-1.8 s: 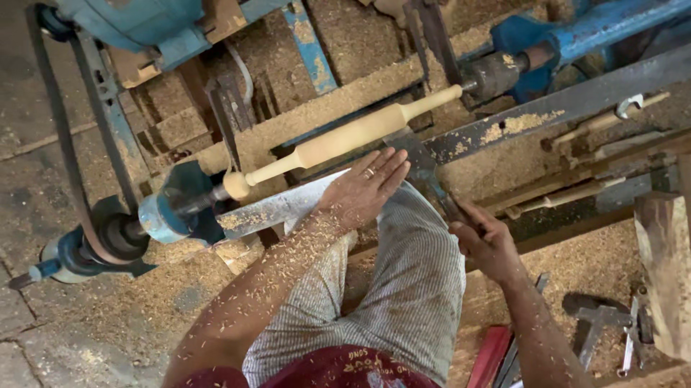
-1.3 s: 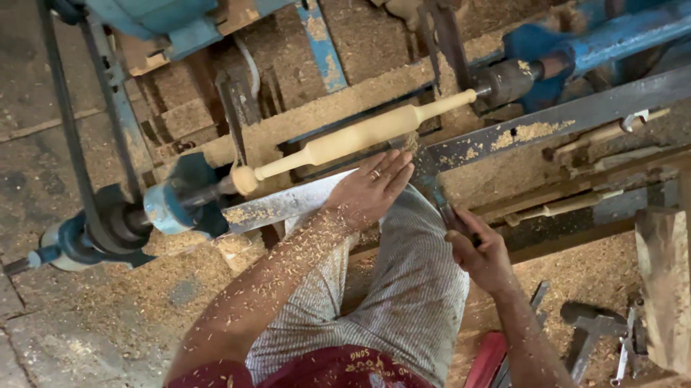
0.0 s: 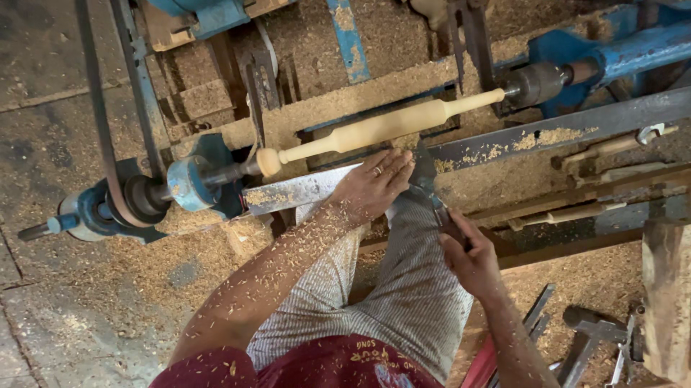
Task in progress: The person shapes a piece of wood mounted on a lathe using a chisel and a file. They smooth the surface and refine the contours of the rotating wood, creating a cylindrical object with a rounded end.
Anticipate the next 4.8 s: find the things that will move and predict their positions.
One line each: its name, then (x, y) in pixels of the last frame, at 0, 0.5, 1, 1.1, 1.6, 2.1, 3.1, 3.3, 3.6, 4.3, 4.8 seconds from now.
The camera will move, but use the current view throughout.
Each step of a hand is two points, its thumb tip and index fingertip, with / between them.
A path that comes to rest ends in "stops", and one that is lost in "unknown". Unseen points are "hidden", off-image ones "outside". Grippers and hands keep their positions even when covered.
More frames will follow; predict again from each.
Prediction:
wide flat chisel with wooden handle: (436, 203) (428, 206) (419, 208) (417, 209) (410, 210) (402, 210) (388, 228) (383, 221) (354, 224) (356, 222) (359, 220)
left hand: (405, 191)/(411, 164) (397, 194)/(401, 165) (389, 195)/(393, 165) (387, 195)/(391, 166) (379, 197)/(382, 168) (367, 194)/(374, 166) (343, 204)/(346, 182) (334, 209)/(352, 193) (334, 217)/(348, 191) (331, 211)/(346, 186) (330, 211)/(347, 185)
right hand: (444, 239)/(448, 213) (435, 243)/(442, 216) (427, 244)/(433, 218) (425, 244)/(431, 218) (417, 245)/(425, 217) (410, 246)/(418, 218) (412, 250)/(397, 242) (395, 254)/(373, 258) (357, 263)/(358, 253) (347, 264)/(351, 243) (352, 262)/(358, 240)

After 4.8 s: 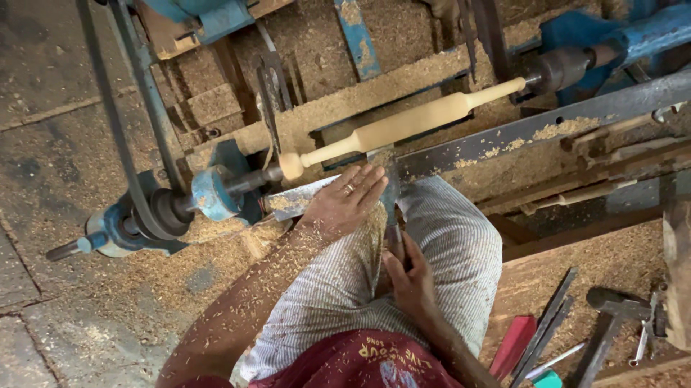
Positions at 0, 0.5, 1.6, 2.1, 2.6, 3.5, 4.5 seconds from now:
wide flat chisel with wooden handle: (392, 212) (393, 212) (396, 210) (399, 210) (404, 209) (409, 206) (417, 202)
left hand: (363, 205)/(382, 178) (364, 206)/(383, 177) (370, 198)/(389, 173) (370, 201)/(390, 175) (375, 201)/(395, 173) (380, 197)/(401, 169) (387, 194)/(412, 165)
right hand: (389, 256)/(391, 233) (390, 255)/(395, 231) (395, 254)/(400, 231) (397, 255)/(403, 231) (401, 253)/(403, 236) (408, 249)/(408, 235) (417, 248)/(425, 223)

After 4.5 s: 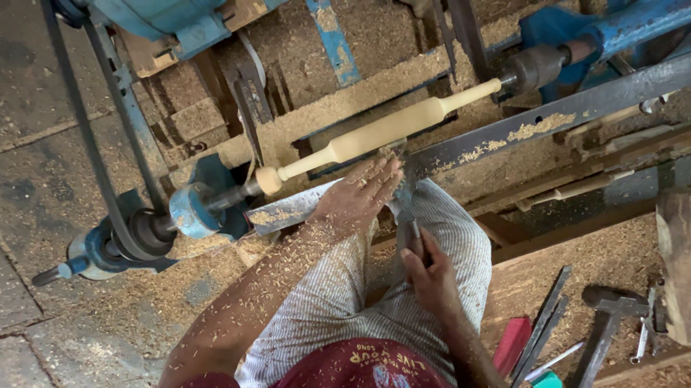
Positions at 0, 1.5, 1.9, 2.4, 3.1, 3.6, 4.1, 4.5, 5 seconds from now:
wide flat chisel with wooden handle: (407, 207) (437, 194) (454, 189) (463, 188) (455, 182) (444, 183) (437, 186) (431, 189) (421, 191)
left hand: (376, 201)/(399, 171) (419, 188)/(427, 156) (421, 180)/(445, 155) (404, 185)/(433, 163) (402, 183)/(425, 158) (389, 187)/(414, 162) (378, 193)/(404, 164) (376, 194)/(399, 167) (369, 190)/(385, 165)
right hand: (409, 254)/(417, 227) (434, 240)/(439, 215) (457, 230)/(449, 229) (489, 219)/(477, 204) (469, 221)/(468, 192) (457, 225)/(457, 194) (450, 226)/(450, 196) (444, 229)/(448, 197) (433, 231)/(433, 204)

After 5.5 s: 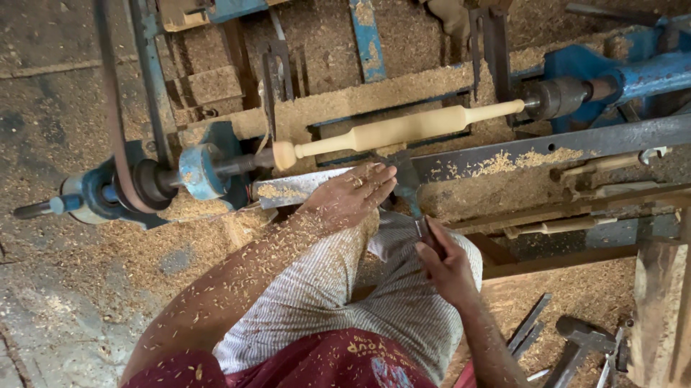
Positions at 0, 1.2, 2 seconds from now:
wide flat chisel with wooden handle: (416, 208) (401, 209) (524, 307)
left hand: (340, 186)/(379, 167) (304, 205)/(354, 172) (432, 126)/(412, 122)
right hand: (421, 248)/(429, 219) (403, 244)/(408, 217) (513, 338)/(514, 332)

